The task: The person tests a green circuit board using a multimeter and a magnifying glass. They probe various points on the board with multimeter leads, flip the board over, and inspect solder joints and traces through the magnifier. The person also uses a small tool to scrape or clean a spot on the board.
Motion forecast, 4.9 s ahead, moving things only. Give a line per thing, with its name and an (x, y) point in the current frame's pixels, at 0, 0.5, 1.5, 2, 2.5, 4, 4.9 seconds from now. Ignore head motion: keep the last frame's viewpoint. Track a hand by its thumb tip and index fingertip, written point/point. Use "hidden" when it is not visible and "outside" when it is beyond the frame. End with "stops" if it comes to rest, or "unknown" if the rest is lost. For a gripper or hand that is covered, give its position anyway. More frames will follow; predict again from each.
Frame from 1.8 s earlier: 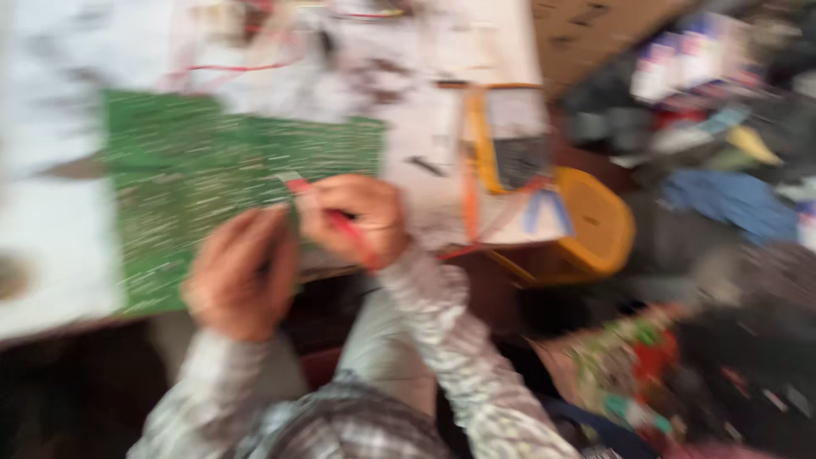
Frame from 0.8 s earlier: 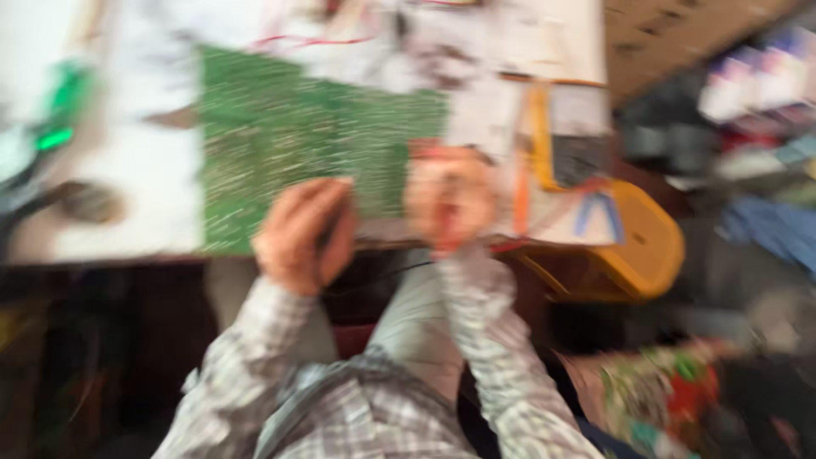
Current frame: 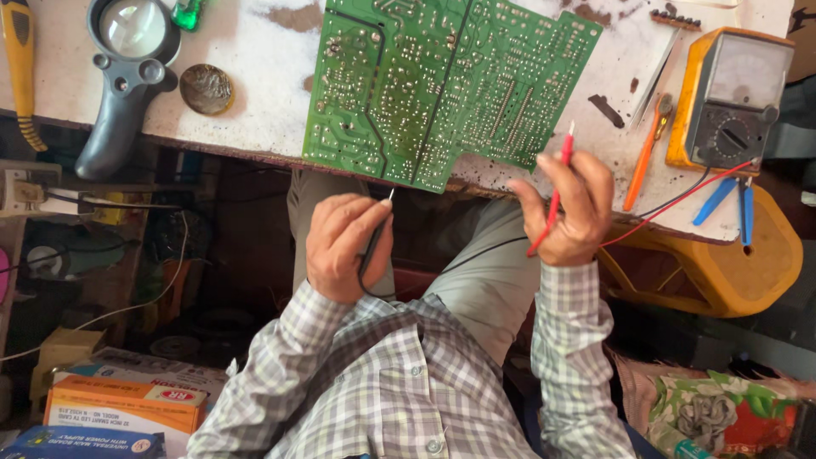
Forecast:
green circuit board: (440, 87) (454, 76) (465, 55) stops
red multimeter probe: (560, 179) (573, 142) (507, 173) (512, 159) (499, 168) (484, 154) (521, 157)
black multimeter probe: (375, 238) (400, 220) (417, 204) (415, 193) (410, 186) (404, 166) (406, 178)
left hand: (387, 218)/(385, 203) (417, 209)/(420, 188) (431, 190)/(437, 174) (430, 178)/(431, 159) (429, 167)/(426, 150) (422, 164)/(414, 137) (422, 155)/(418, 135)
right hand: (510, 183)/(545, 160) (541, 137)/(565, 123) (490, 162)/(499, 159) (500, 145)/(511, 144) (488, 155)/(493, 149) (474, 159)/(479, 175) (510, 144)/(518, 134)

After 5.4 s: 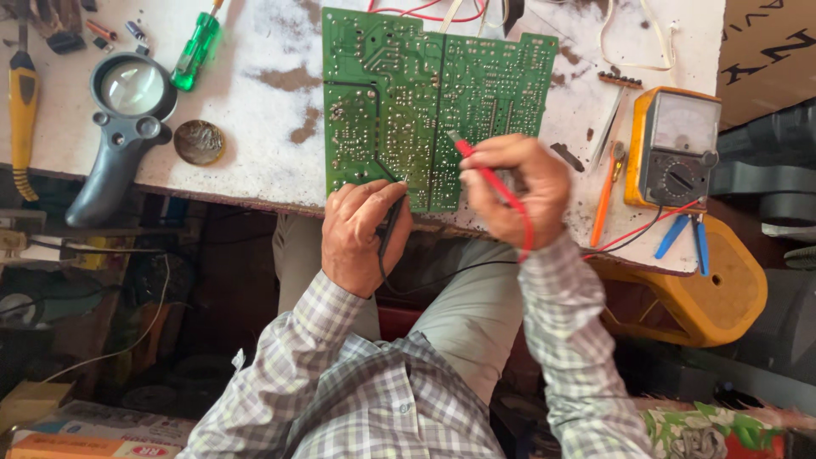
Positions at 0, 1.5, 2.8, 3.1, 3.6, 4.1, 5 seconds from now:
red multimeter probe: (487, 173) (465, 210) (457, 185) (460, 196) (459, 201) (449, 209) (451, 202)
black multimeter probe: (391, 222) (394, 173) (387, 168) (385, 169) (385, 170) (365, 179) (376, 170)
left hand: (405, 205)/(402, 185) (413, 164)/(413, 145) (408, 158)/(408, 142) (406, 158)/(406, 142) (407, 159)/(405, 144) (390, 174)/(385, 159) (397, 163)/(395, 146)
right hand: (470, 171)/(483, 161) (447, 200)/(461, 197) (440, 179)/(452, 172) (441, 187)/(451, 182) (441, 191)/(453, 190) (431, 205)/(445, 200) (430, 193)/(443, 192)

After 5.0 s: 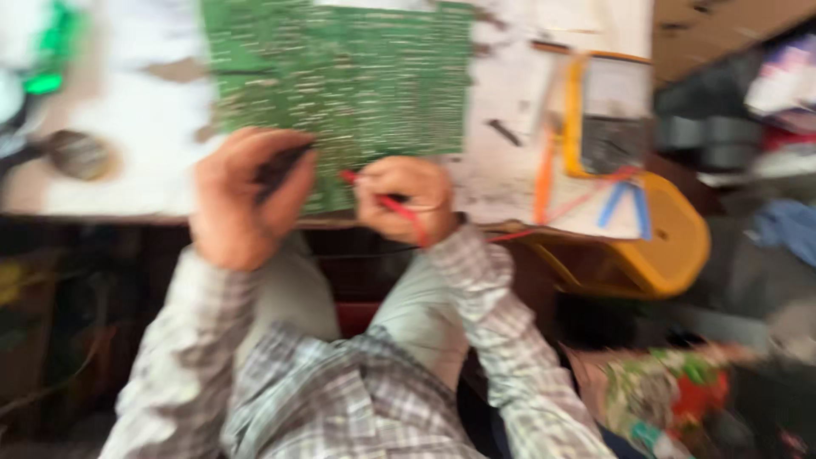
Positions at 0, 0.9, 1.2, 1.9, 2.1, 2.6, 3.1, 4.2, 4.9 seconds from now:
red multimeter probe: (380, 198) (389, 194) (382, 194) (381, 196) (380, 196) (389, 193) (390, 185) (398, 207) (398, 205)
black multimeter probe: (283, 171) (276, 168) (263, 167) (259, 168) (258, 167) (276, 165) (283, 159) stops
left hand: (307, 160)/(301, 141) (302, 163)/(295, 143) (283, 165)/(278, 155) (280, 168)/(275, 155) (279, 170)/(273, 155) (298, 164)/(291, 143) (307, 146)/(303, 124) (309, 149)/(306, 131) (309, 149)/(304, 131)
right hand: (357, 189)/(369, 187) (368, 179)/(389, 180) (359, 194)/(380, 184) (358, 193)/(376, 186) (356, 192)/(377, 187) (362, 188)/(378, 182) (367, 168)/(386, 172) (380, 193)/(393, 196) (379, 190)/(393, 192)

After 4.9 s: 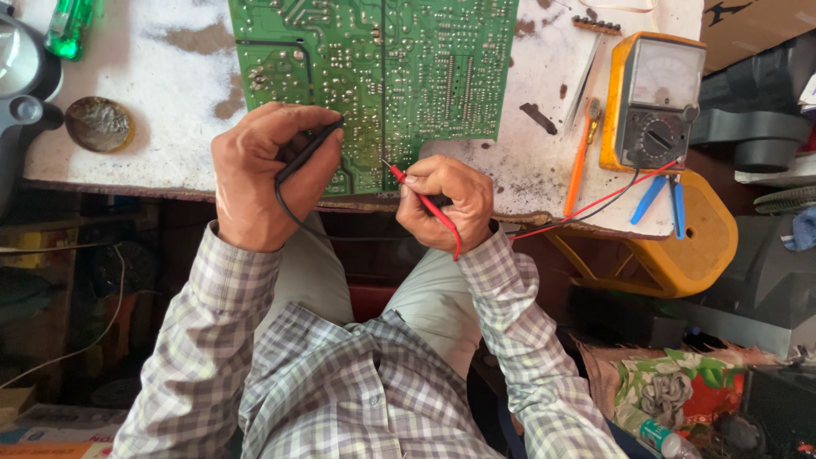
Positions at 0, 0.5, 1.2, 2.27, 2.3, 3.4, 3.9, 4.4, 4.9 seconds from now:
black multimeter probe: (309, 152) (282, 158) (304, 151) (286, 158) (283, 159) (292, 152) (300, 146) (296, 146) (289, 148)
left hand: (335, 137)/(330, 118) (315, 150)/(307, 133) (330, 138)/(325, 116) (320, 150)/(312, 133) (318, 150)/(311, 134) (324, 146)/(315, 126) (328, 130)/(323, 108) (320, 142)/(313, 118) (314, 141)/(306, 127)
right hand: (404, 182)/(419, 186) (393, 195)/(410, 189) (416, 172)/(432, 173) (392, 184)/(413, 177) (392, 184)/(413, 178) (391, 182)/(411, 176) (401, 171)/(419, 171) (399, 175)/(418, 172) (394, 183)/(416, 179)

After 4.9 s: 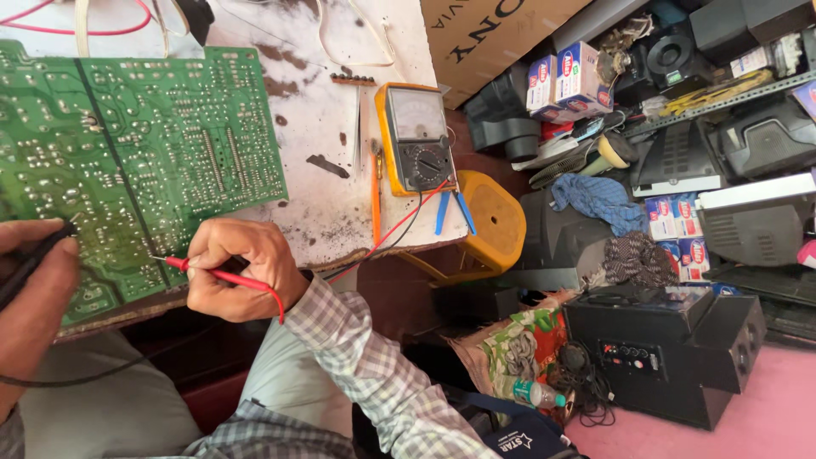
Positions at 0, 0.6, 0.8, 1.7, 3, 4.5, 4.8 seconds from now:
green circuit board: (112, 168) (112, 168) (112, 168) (112, 168) (112, 168) (112, 168) (150, 174)
red multimeter probe: (219, 274) (219, 273) (220, 275) (233, 263) (369, 314) (397, 323) (366, 325)
black multimeter probe: (31, 265) (29, 265) (27, 268) (38, 264) (260, 382) (384, 322) (360, 324)
left hand: (68, 248)/(53, 232) (72, 249)/(51, 236) (74, 249)/(54, 236) (77, 239)/(63, 215) (267, 403)/(273, 381) (107, 323)/(47, 328) (47, 299)/outside
right hand: (192, 269)/(214, 259) (192, 269)/(213, 260) (191, 270)/(213, 260) (205, 250)/(227, 249) (350, 329)/(350, 312) (378, 341)/(371, 311) (352, 340)/(341, 316)

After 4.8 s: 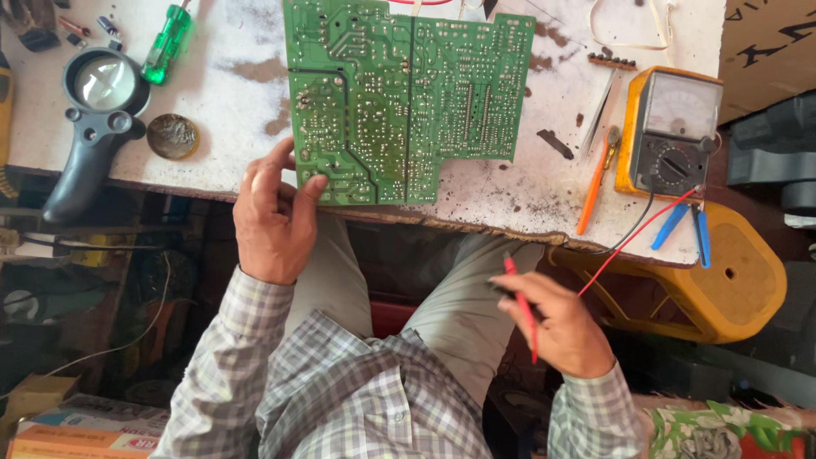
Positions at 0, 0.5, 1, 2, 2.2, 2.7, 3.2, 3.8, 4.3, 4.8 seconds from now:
green circuit board: (404, 102) (392, 99) (392, 98) (403, 94) (401, 95) (402, 90) (402, 88) (403, 87) (403, 87) (392, 84)
red multimeter probe: (522, 302) (497, 272) hidden hidden hidden hidden hidden hidden hidden hidden
black multimeter probe: (516, 298) (499, 280) hidden hidden hidden hidden hidden hidden hidden hidden
dark-handled magnifying glass: (96, 125) (96, 125) (96, 125) (192, 193) (372, 214) (422, 203) (422, 208) stops
left hand: (320, 179)/(288, 132) (290, 151)/(278, 105) (281, 157)/(277, 131) (230, 242)/(204, 210) (372, 261)/(350, 209) (416, 242)/(403, 208) (417, 248)/(402, 217) (417, 251)/(409, 214) (418, 252)/(408, 218) (409, 248)/(398, 215)
right hand: (503, 310)/(501, 284) (512, 295)/(501, 267) (479, 248)/(482, 236) (523, 150)/(522, 147) (516, 145)/(514, 141) (515, 144)/(513, 142) (512, 146)/(513, 142) (512, 147)/(513, 142) (511, 149)/(513, 144) (445, 177)/(454, 143)

